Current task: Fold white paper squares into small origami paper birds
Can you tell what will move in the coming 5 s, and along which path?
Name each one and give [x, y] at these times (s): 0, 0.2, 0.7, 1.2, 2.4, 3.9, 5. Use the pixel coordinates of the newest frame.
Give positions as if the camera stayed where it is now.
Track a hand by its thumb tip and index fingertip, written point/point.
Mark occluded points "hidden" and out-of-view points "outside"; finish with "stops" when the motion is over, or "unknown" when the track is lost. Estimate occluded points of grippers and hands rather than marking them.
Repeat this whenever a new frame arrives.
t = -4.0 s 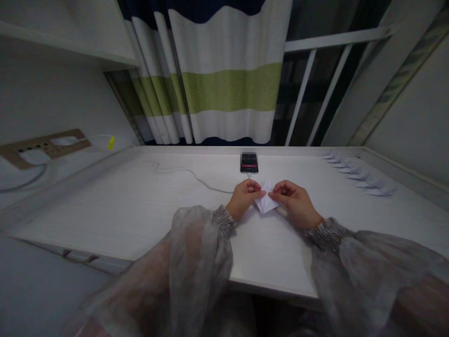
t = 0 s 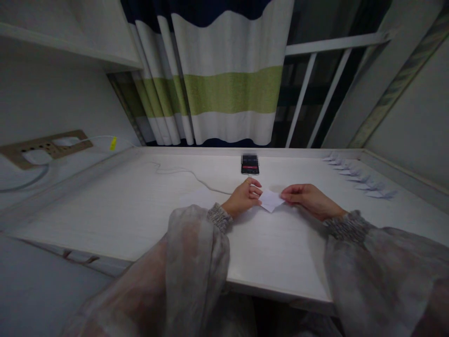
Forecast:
partly folded white origami paper: [271, 200] [269, 197] [270, 196] [266, 209] stops
left hand: [261, 205]/[259, 188] [257, 199]/[264, 187] [266, 198]/[266, 194] [256, 211]/[259, 212] [259, 211]/[263, 212] [259, 211]/[262, 211] [261, 215]/[256, 213]
right hand: [279, 196]/[282, 199] [278, 199]/[279, 198] [278, 196]/[273, 198] [274, 210]/[268, 213] [272, 210]/[272, 214] [271, 207]/[274, 212] [270, 207]/[273, 212]

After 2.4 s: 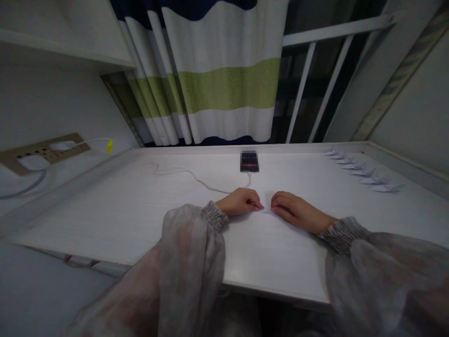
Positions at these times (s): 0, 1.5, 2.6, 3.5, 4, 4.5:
left hand: [259, 210]/[263, 211] [259, 210]/[262, 210] [261, 214]/[256, 212] [262, 215]/[255, 213] [269, 211]/[259, 209] [267, 211]/[259, 209]

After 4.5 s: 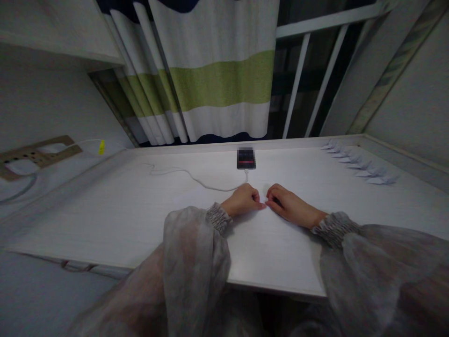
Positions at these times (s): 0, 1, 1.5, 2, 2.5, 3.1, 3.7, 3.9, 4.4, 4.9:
partly folded white origami paper: [263, 200] [267, 201] [264, 203] [264, 203] [263, 203] [263, 205] [260, 208] [262, 208] [263, 208] [260, 214]
left hand: [265, 207]/[257, 206] [265, 207]/[258, 206] [262, 207]/[260, 202] [257, 207]/[260, 207] [257, 207]/[259, 206] [254, 200]/[258, 199] [259, 198]/[261, 197] [260, 199]/[263, 201] [262, 203]/[265, 200] [259, 211]/[263, 208]
right hand: [268, 202]/[270, 206] [272, 196]/[273, 197] [268, 202]/[267, 200] [268, 201]/[268, 204] [270, 206]/[267, 203] [271, 209]/[269, 209] [264, 210]/[258, 214] [272, 210]/[266, 203] [268, 210]/[267, 214] [269, 218]/[265, 220]

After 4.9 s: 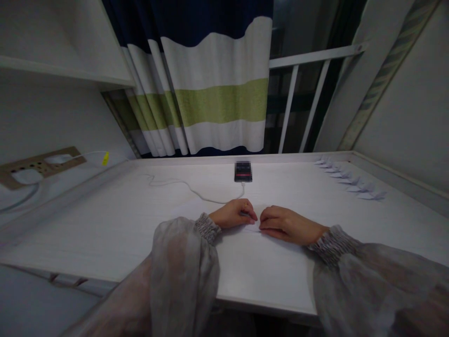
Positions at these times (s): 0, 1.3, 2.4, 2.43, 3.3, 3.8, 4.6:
left hand: [254, 224]/[258, 221] [255, 219]/[257, 219] [254, 218]/[257, 219] [254, 219]/[257, 219] [255, 220]/[259, 214] [254, 220]/[258, 216] [263, 229]/[259, 218]
right hand: [264, 232]/[259, 233] [258, 220]/[259, 225] [258, 220]/[261, 223] stops

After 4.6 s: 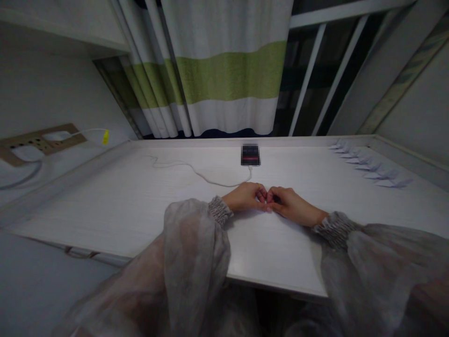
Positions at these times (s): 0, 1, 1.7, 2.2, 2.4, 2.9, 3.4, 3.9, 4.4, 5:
partly folded white origami paper: [267, 208] [268, 207] [272, 203] stops
right hand: [268, 205]/[270, 205] [267, 203]/[271, 205] [273, 199]/[275, 203] [275, 201]/[283, 207] [279, 198]/[286, 204] [279, 204]/[282, 208] [280, 204]/[279, 208] [282, 203]/[284, 205] [273, 199]/[280, 203] [273, 202]/[275, 202]

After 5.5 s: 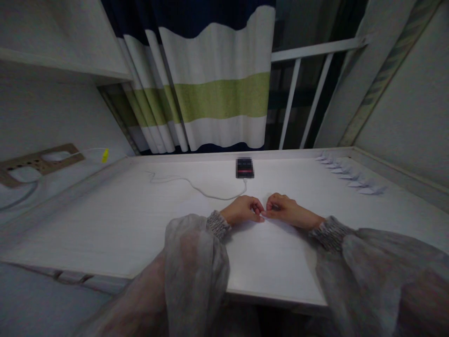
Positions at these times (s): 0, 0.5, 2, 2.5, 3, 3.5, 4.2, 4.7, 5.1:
partly folded white origami paper: [265, 216] [266, 216] [264, 213] [259, 211] [261, 212] [263, 211] [260, 207] stops
left hand: [265, 223]/[263, 215] [270, 225]/[265, 214] [261, 226]/[263, 211] [260, 223]/[259, 204] [253, 211]/[259, 208] [261, 213]/[259, 205] [259, 211]/[259, 204] [256, 208]/[257, 206] [254, 209]/[256, 208]
right hand: [263, 212]/[268, 213] [263, 216]/[265, 214] [272, 214]/[268, 215] [264, 217]/[264, 221] [265, 222]/[265, 227] [269, 213]/[264, 217] [264, 209]/[260, 203] [264, 207]/[257, 201] [266, 210]/[264, 208]

